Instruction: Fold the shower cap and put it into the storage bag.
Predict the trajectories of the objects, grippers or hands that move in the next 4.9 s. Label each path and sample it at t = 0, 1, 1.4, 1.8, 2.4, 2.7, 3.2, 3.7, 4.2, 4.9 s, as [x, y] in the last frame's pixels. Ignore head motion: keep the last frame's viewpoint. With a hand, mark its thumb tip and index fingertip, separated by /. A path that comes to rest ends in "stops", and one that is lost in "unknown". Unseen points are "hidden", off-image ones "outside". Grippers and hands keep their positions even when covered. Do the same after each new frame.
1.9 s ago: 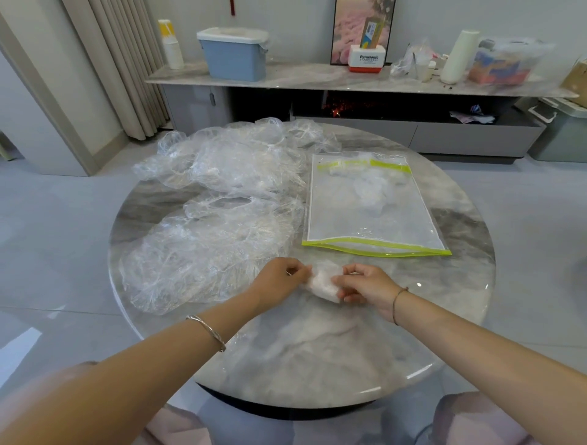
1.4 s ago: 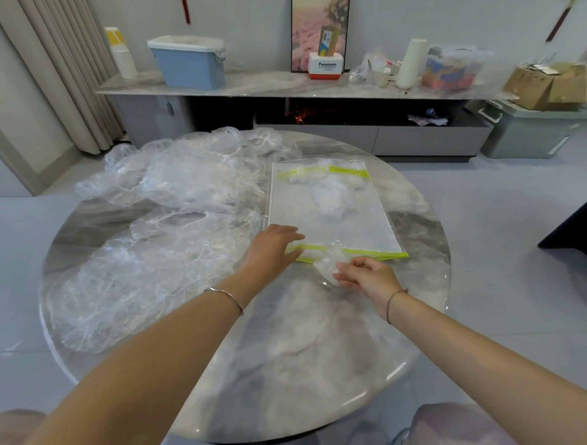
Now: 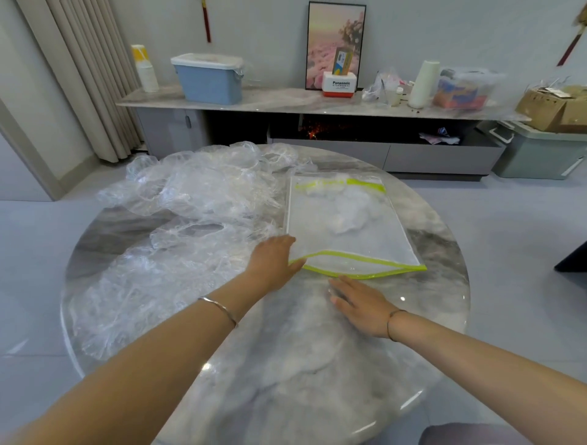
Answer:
clear plastic shower cap: hidden [287, 328] [295, 339] [289, 324] [288, 319] [286, 328] [284, 325] [282, 318] [286, 315] [293, 319]
left hand: [304, 256]/[294, 236] [285, 354]/[293, 315] [276, 359]/[287, 326] [266, 351]/[269, 326] [255, 327]/[248, 316] [281, 351]/[291, 314] [278, 375]/[275, 311] [254, 344]/[270, 311] [266, 327]/[256, 333] [290, 358]/[297, 318]
right hand: [331, 296]/[329, 275] [324, 319]/[321, 317] [331, 348]/[335, 339] [323, 327]/[325, 331] [317, 307]/[327, 297] [295, 333]/[291, 305] [282, 365]/[283, 335] [294, 344]/[282, 328] [301, 303]/[306, 315] [313, 305]/[301, 291]

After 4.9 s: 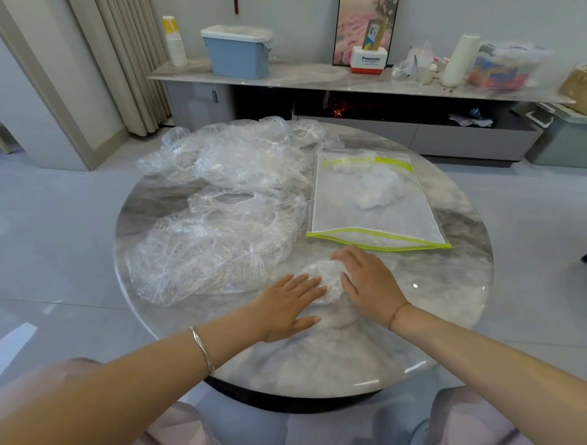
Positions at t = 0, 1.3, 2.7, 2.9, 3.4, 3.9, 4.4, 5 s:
clear zip storage bag with green trim: [371, 200] [371, 200] [371, 200] [371, 200] [371, 200] [381, 196] [388, 201] [376, 202]
clear plastic shower cap: [323, 281] [329, 285] [316, 287] [317, 288] [343, 262] [379, 237] hidden hidden
left hand: [319, 314]/[326, 281] [328, 305]/[328, 277] [311, 282]/[306, 286] [309, 279]/[301, 292] [315, 238]/[313, 224] [354, 208]/[345, 212] [368, 178]/[358, 188] [296, 232]/[287, 204]
right hand: [343, 269]/[332, 256] [332, 278]/[337, 279] [320, 283]/[326, 282] [320, 280]/[331, 274] [349, 261]/[360, 257] [384, 242]/[380, 232] [356, 221]/[366, 213] [345, 266]/[343, 243]

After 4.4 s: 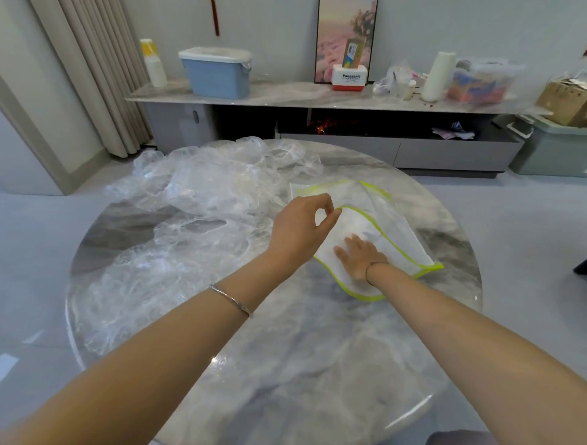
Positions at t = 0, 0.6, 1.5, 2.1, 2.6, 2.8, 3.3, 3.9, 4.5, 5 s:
clear plastic shower cap: hidden hidden [295, 310] [297, 298] [283, 328] [285, 329] [291, 304] [298, 311] [292, 314] [289, 323]
left hand: [338, 206]/[330, 216] [269, 263]/[259, 232] [274, 328]/[285, 323] [266, 289]/[268, 296] [271, 322]/[257, 271] [261, 383]/[270, 322] [252, 344]/[270, 309] [262, 302]/[261, 286] [291, 345]/[289, 295] [278, 370]/[274, 313]
right hand: [334, 247]/[345, 236] [321, 300]/[320, 274] [324, 332]/[325, 338] [335, 280]/[338, 271] [308, 339]/[301, 308] [292, 378]/[283, 337] [321, 321]/[311, 330] [330, 307]/[337, 293] [298, 340]/[297, 298] [293, 361]/[292, 339]

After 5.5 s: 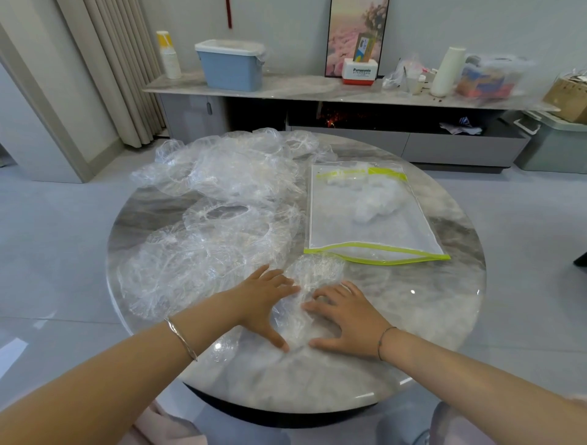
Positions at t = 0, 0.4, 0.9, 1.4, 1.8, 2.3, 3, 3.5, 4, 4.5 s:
clear plastic shower cap: [305, 295] [311, 283] [308, 285] [313, 292] [315, 288] [319, 293] [326, 289] [312, 288] [316, 301] [334, 283]
left hand: [288, 345]/[303, 282] [291, 292]/[286, 288] [298, 286]/[294, 269] [310, 307]/[311, 284] [301, 280]/[290, 281] [318, 301]/[319, 275] [321, 315]/[316, 286] [294, 305]/[310, 282] [310, 294]/[302, 298] [309, 261]/[309, 260]
right hand: [309, 336]/[302, 306] [332, 282]/[326, 297] [318, 298]/[312, 283] [322, 312]/[319, 301] [327, 293]/[338, 300] [324, 292]/[333, 289] [341, 289]/[338, 279] [316, 314]/[308, 289] [318, 293]/[327, 285] [339, 278]/[347, 276]

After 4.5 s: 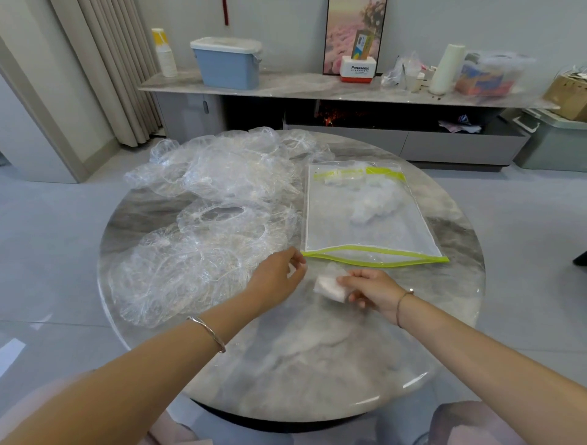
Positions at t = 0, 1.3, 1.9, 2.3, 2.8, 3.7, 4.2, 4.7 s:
clear plastic shower cap: [330, 287] hidden [351, 213] stops
clear plastic shower cap: hidden hidden hidden [270, 231] [297, 262] [328, 272] [324, 276] [335, 279]
left hand: [305, 264]/[305, 263] [345, 190]/[336, 202] [292, 252]/[281, 219] [266, 233]/[269, 221] [291, 332]/[300, 280] [304, 292]/[308, 278] [306, 308]/[300, 270] [313, 281]/[309, 284]
right hand: [335, 281]/[343, 279] [352, 230]/[356, 216] [347, 280]/[343, 265] [330, 281]/[325, 258] [349, 295]/[341, 290] [368, 285]/[366, 284] [344, 305]/[336, 302] [372, 287]/[368, 290]

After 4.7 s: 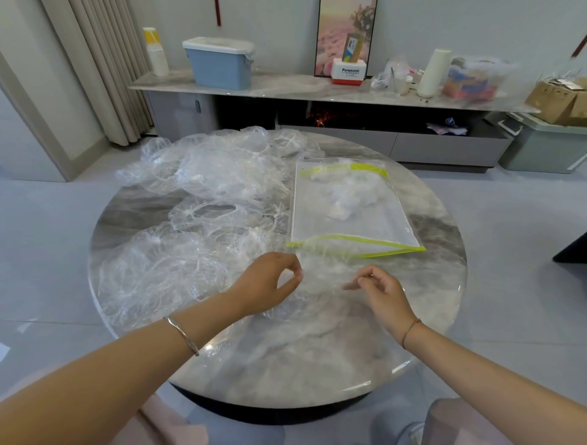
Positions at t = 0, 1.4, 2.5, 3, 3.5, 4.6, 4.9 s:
clear plastic shower cap: [323, 272] [327, 301] [320, 305] [333, 299] [333, 302] [328, 299] [335, 300]
left hand: [302, 274]/[298, 276] [326, 328]/[329, 286] [309, 310]/[304, 300] [314, 305]/[305, 301] [319, 300]/[328, 286] [311, 286]/[292, 296] [333, 315]/[336, 286]
right hand: [359, 279]/[355, 282] [341, 307]/[335, 274] [330, 319]/[319, 305] [334, 304]/[346, 317] [352, 296]/[359, 306] [342, 300]/[368, 307] [340, 298]/[357, 301]

